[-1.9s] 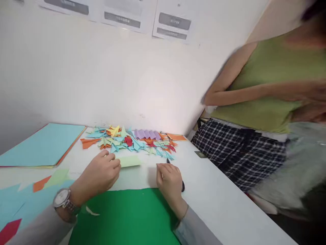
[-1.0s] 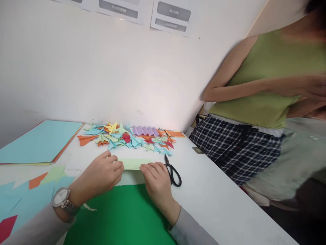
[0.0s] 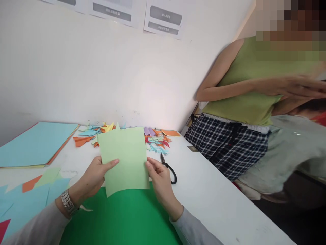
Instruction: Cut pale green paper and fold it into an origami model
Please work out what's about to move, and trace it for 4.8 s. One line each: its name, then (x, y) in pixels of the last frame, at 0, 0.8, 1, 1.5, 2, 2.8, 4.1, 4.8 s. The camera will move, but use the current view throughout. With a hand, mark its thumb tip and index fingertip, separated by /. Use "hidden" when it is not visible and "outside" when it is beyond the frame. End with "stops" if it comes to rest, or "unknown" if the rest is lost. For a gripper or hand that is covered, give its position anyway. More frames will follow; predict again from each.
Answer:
pale green paper sheet: (124, 161) (120, 161) (108, 149) (97, 140) (101, 157) (98, 162) (109, 167) (105, 164)
black-handled scissors: (167, 166) (167, 166) (167, 166) (164, 162) (159, 163) (142, 181) (144, 178) (144, 176)
left hand: (121, 159)/(122, 152) (120, 157)/(119, 153) (110, 149)/(109, 145) (99, 142)/(97, 134) (99, 158)/(98, 152) (95, 161)/(97, 156) (106, 173)/(112, 167) (107, 170)/(106, 161)
right hand: (146, 162)/(142, 159) (145, 162)/(143, 167) (152, 160)/(152, 162) (167, 168)/(165, 161) (156, 159)/(142, 162) (148, 169)/(122, 183) (156, 167)/(133, 162) (152, 174)/(129, 166)

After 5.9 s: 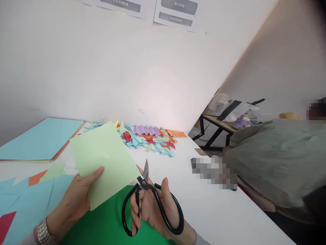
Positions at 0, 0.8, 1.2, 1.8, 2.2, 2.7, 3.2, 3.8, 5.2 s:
pale green paper sheet: (104, 163) (103, 162) (102, 161) (100, 159) (104, 163) (101, 163) (106, 167) (108, 171) (108, 179)
black-handled scissors: (146, 189) (147, 188) (146, 189) (148, 189) (147, 193) (148, 189) (148, 191) (149, 191) (153, 193)
left hand: (106, 171)/(103, 158) (106, 167)/(104, 161) (105, 166)/(102, 159) (104, 165)/(101, 156) (108, 168)/(106, 162) (107, 168)/(104, 160) (109, 171)/(107, 165) stops
right hand: (165, 174)/(134, 165) (166, 172)/(132, 167) (164, 172)/(132, 169) (166, 172)/(132, 172) (161, 173)/(144, 224) (166, 172)/(132, 171) (162, 173)/(141, 215) (160, 170)/(129, 173) (159, 169)/(131, 195)

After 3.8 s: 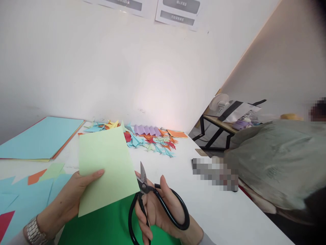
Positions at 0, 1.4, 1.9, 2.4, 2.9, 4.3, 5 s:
pale green paper sheet: (107, 170) (107, 179) (107, 176) (106, 177) (107, 176) (110, 185) (113, 187)
black-handled scissors: (148, 191) (152, 193) (152, 190) (152, 189) (152, 187) (157, 188) (158, 187)
right hand: (159, 170)/(129, 172) (159, 169)/(130, 195) (163, 167)/(131, 175) (163, 166)/(132, 175) (164, 165)/(132, 171) (165, 167)/(137, 168) (167, 166)/(138, 167)

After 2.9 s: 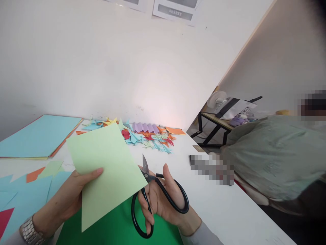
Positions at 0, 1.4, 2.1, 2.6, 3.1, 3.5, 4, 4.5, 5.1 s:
pale green paper sheet: (106, 173) (110, 181) (112, 183) (111, 186) (109, 179) (108, 178) (106, 179) (108, 180) (111, 184)
left hand: (108, 167)/(106, 161) (105, 167)/(104, 160) (104, 167)/(106, 162) (108, 173)/(109, 171) (106, 167)/(104, 161) (105, 166)/(104, 159) (105, 166)/(105, 159) (105, 167)/(107, 162) (108, 171)/(110, 166)

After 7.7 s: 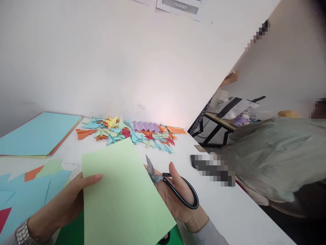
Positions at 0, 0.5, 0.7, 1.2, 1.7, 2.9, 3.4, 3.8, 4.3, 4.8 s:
pale green paper sheet: (122, 195) (122, 194) (122, 194) (123, 197) (126, 199) (126, 198) (128, 203) (128, 204) (129, 205) (132, 205)
left hand: (107, 174)/(109, 164) (110, 173)/(112, 166) (109, 172)/(111, 165) (111, 176)/(115, 170) (112, 180)/(116, 171) (111, 173)/(114, 169) (112, 178)/(117, 173) unknown
right hand: (167, 160)/(139, 167) (168, 160)/(138, 166) (168, 160)/(138, 163) (167, 161)/(138, 168) (166, 162)/(139, 166) (170, 160)/(144, 160) (169, 159)/(142, 160) stops

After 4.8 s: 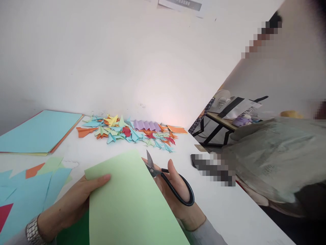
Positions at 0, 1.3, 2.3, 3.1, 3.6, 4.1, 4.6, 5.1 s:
pale green paper sheet: (131, 202) (126, 206) (126, 206) (124, 205) (124, 205) (122, 206) (119, 206) (117, 202)
black-handled scissors: (157, 174) (156, 177) (156, 174) (156, 174) (156, 174) (157, 167) (158, 163) (177, 165)
left hand: (112, 176)/(120, 178) (116, 181)/(121, 180) (116, 184)/(120, 179) (114, 182)/(122, 179) (115, 184)/(123, 182) (114, 181)/(121, 180) (113, 174)/(118, 178) (110, 172)/(114, 174)

